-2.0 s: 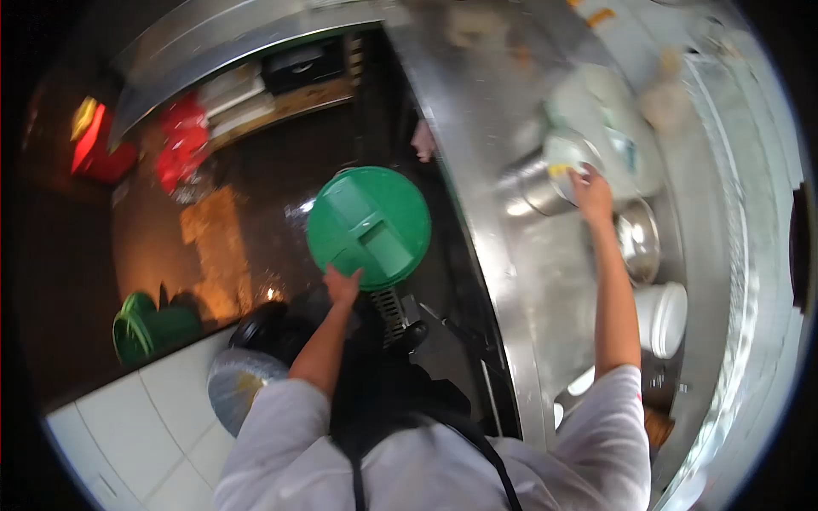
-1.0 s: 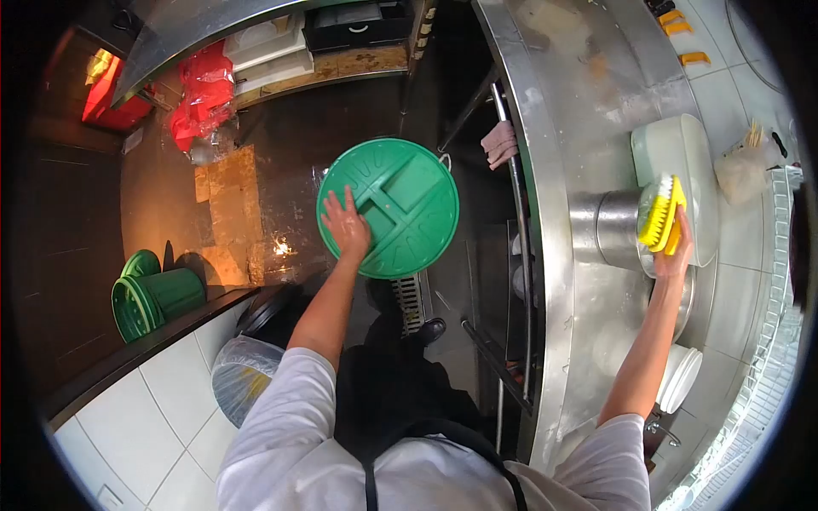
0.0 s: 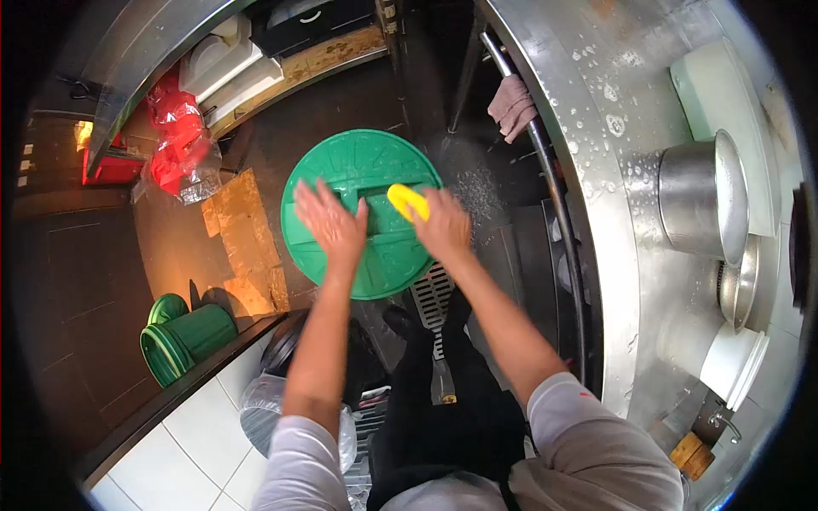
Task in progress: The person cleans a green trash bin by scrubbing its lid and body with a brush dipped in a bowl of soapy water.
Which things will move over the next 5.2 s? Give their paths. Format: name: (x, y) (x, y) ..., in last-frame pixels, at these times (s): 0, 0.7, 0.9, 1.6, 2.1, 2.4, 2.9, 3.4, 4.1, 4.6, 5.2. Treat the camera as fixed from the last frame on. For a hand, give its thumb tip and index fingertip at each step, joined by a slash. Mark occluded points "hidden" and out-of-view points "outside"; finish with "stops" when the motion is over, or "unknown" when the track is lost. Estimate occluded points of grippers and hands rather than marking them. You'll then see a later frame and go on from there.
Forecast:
green trash bin with lid: (364, 213) (357, 196) (345, 197) (341, 204) (345, 204) (343, 205) (362, 197) (356, 198) (337, 207) (326, 208) (322, 210)
yellow scrub brush: (409, 203) (368, 186) (378, 201) (370, 153) (417, 187) (396, 252) (365, 219) (370, 165) (342, 164) (386, 186) (742, 227)
left hand: (358, 205)/(332, 181) (347, 205)/(333, 169) (330, 207)/(320, 171) (335, 199)/(321, 185) (341, 199)/(327, 181) (340, 200)/(325, 182) (359, 195)/(356, 174) (353, 200)/(348, 178) (340, 202)/(338, 194) (322, 202)/(320, 195) (335, 444)/(333, 440)
right hand: (412, 213)/(426, 195) (375, 201)/(373, 172) (381, 213)/(385, 184) (364, 164)/(379, 148) (407, 196)/(428, 181) (388, 260)/(409, 239) (371, 231)/(377, 199) (370, 182)/(382, 157) (345, 180)/(355, 154) (372, 196)/(401, 168) (751, 236)/(763, 220)

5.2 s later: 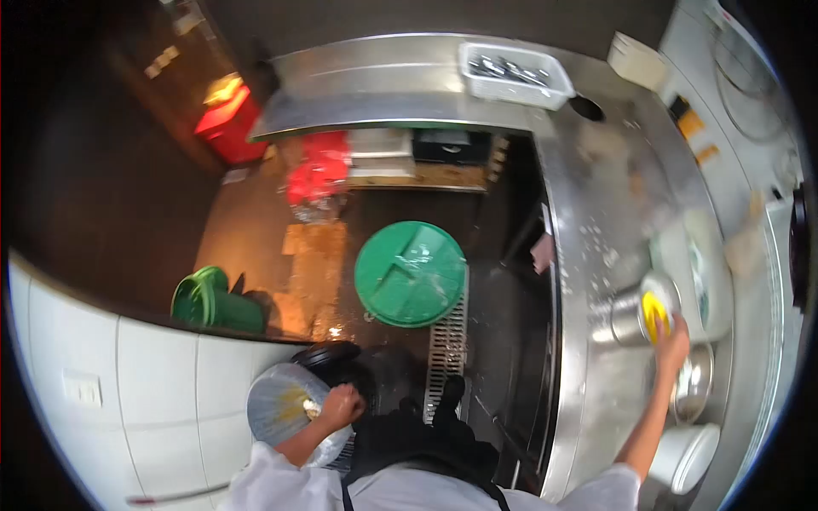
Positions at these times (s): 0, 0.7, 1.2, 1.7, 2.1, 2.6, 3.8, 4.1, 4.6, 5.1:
green trash bin with lid: (410, 273) (410, 273) (410, 273) (410, 273) (410, 273) (411, 274) (400, 259) stops
yellow scrub brush: (656, 317) (649, 316) (644, 316) (644, 316) hidden hidden (485, 327) (487, 323) (491, 318) (495, 312)
steel pot of soapy water: (644, 313) (644, 313) (644, 313) (644, 313) (645, 312) (624, 300) (483, 321) (493, 327) stops
left hand: (359, 410)/(360, 407) (360, 495)/(362, 488) outside (346, 453)/(348, 458) (390, 316)/(386, 307) (425, 319)/(416, 284) (413, 262)/(392, 259) (412, 259)/(390, 254) (412, 252)/(401, 245) (406, 248)/(399, 237)
right hand: (663, 322)/(676, 314) (513, 499)/(511, 499) (505, 505)/(504, 504) (660, 368)/(653, 369) (657, 341)/(651, 342) (641, 336)/(637, 337) (489, 337)/(492, 333) (499, 340)/(503, 335) (484, 333)/(494, 319) (496, 309)/(498, 304)

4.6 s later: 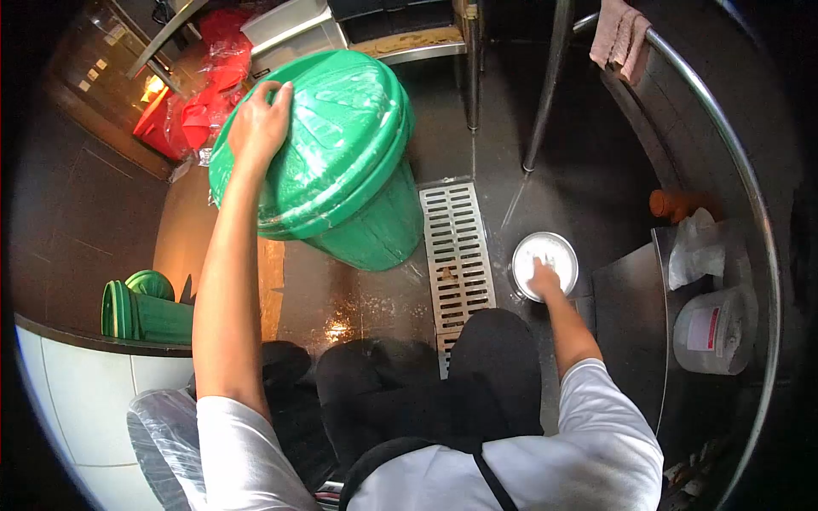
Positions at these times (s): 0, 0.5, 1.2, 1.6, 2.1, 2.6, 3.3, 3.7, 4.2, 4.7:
green trash bin with lid: (320, 153) (327, 153) (326, 156) (326, 153) (325, 155) (324, 153) (346, 150) (358, 154) (354, 149) (353, 139)
yellow scrub brush: (538, 239) (544, 221) (350, 83) (306, 211) (400, 130) (387, 57) (329, 89) (357, 80) (389, 138) (325, 236)
left hand: (289, 86)/(274, 90) (279, 84)/(268, 77) (264, 108)/(267, 91) (268, 123)/(262, 94) (267, 123)/(260, 104) (244, 112)/(246, 111) (291, 77)/(291, 87) (307, 78)/(304, 81) (319, 86)/(306, 82) (319, 90)/(306, 74)
right hand: (526, 283)/(537, 256) (544, 213)/(545, 206) (330, 96)/(352, 61) (320, 228)/(317, 218) (383, 150)/(408, 129) (360, 59)/(381, 37) (321, 98)/(326, 78) (369, 76)/(380, 67) (372, 158)/(398, 114) (321, 260)/(323, 221)

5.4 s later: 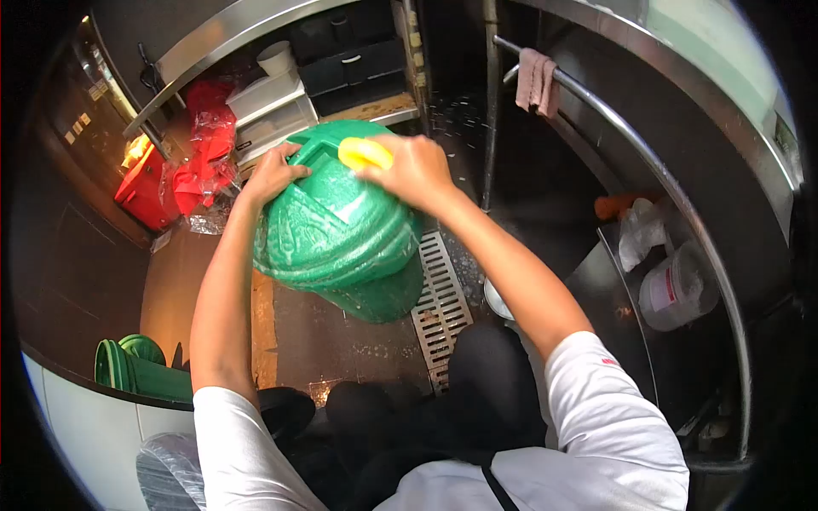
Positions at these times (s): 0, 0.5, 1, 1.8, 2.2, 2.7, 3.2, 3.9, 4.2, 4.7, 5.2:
yellow scrub brush: (366, 156) (394, 169) (372, 208) (383, 197) (391, 188) (358, 132) (379, 163) (383, 143) (390, 236) (410, 145) (382, 125)
left hand: (306, 172)/(302, 152) (309, 177)/(311, 154) (317, 171)/(305, 155) (319, 169)/(312, 147) (320, 171)/(313, 152) (315, 174)/(318, 158) (328, 148)/(331, 155) (322, 147)/(317, 172) (327, 149)/(315, 174) (352, 170)/(322, 171) (355, 187)/(319, 179)
right hand: (364, 172)/(374, 141) (390, 188)/(392, 155) (368, 231)/(374, 193) (375, 217)/(390, 180) (386, 207)/(396, 172) (354, 151)/(365, 130) (380, 182)/(382, 152) (372, 155)/(382, 133) (385, 255)/(392, 214) (397, 150)/(410, 139) (374, 128)/(382, 116)

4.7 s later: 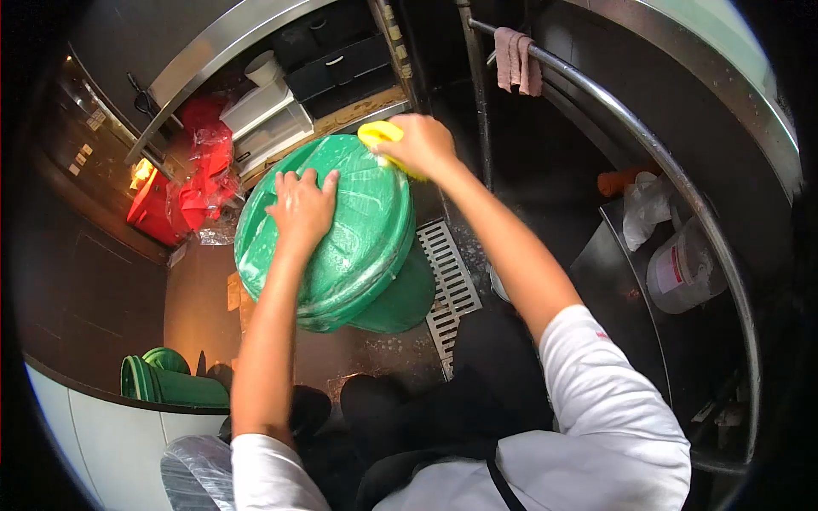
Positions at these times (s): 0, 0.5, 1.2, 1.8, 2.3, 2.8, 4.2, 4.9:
green trash bin with lid: (331, 235) (331, 229) (352, 231) (352, 209) (349, 206) (344, 204) (368, 218) (333, 217)
yellow scrub brush: (387, 143) (361, 126) (516, 270) (502, 250) (400, 149) (390, 181) (404, 188) (399, 151)
left hand: (332, 176)/(306, 179) (336, 192)/(303, 187) (321, 257)/(288, 197) (328, 177)/(293, 166) (315, 155)/(295, 143) (312, 139)/(299, 143) (335, 166)/(313, 174) (260, 165)/(270, 176)
right hand: (374, 151)/(387, 137) (351, 131)/(360, 116) (517, 273)/(522, 269) (503, 239)/(510, 241) (382, 157)/(403, 160) (378, 181)/(393, 188) (399, 178)/(403, 184) (392, 155)/(397, 156)

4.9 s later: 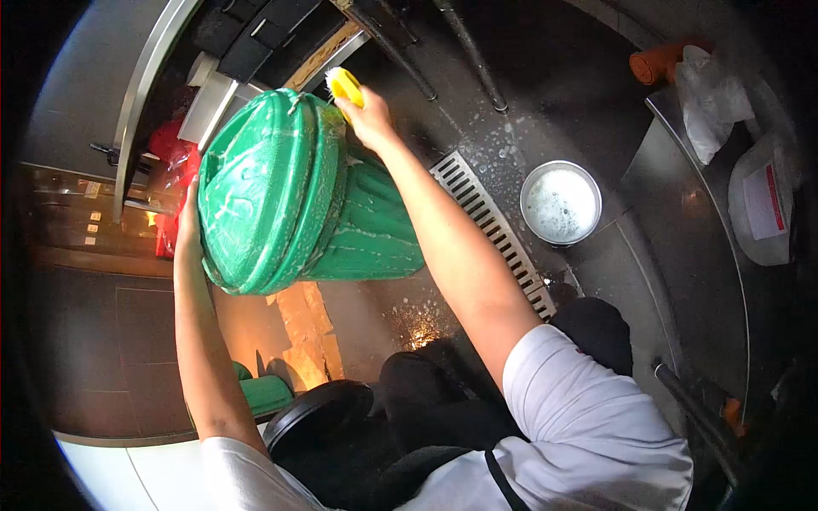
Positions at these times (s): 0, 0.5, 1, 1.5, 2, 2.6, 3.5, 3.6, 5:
green trash bin with lid: (302, 194) (297, 215) (290, 213) (298, 214) (293, 213) (314, 210) (297, 216) (299, 216) (291, 222)
yellow scrub brush: (345, 89) (365, 169) (330, 188) (381, 183) (357, 225) (358, 182) (333, 193) (320, 241) (520, 177)
left hand: (194, 177)/(218, 179) (189, 204)/(206, 209) (214, 188)/(205, 183) (214, 188)/(211, 181) (208, 187)/(207, 170) (210, 156)/(215, 161) (216, 161)/(226, 171) (217, 159)/(228, 168) (206, 189)/(205, 170)
right hand: (336, 97)/(347, 96) (336, 185)/(354, 195) (318, 178)/(329, 181) (360, 161)/(373, 165) (347, 207)/(354, 209) (343, 164)/(352, 166) (316, 190)/(345, 202) (298, 252)/(323, 252) (505, 179)/(509, 169)

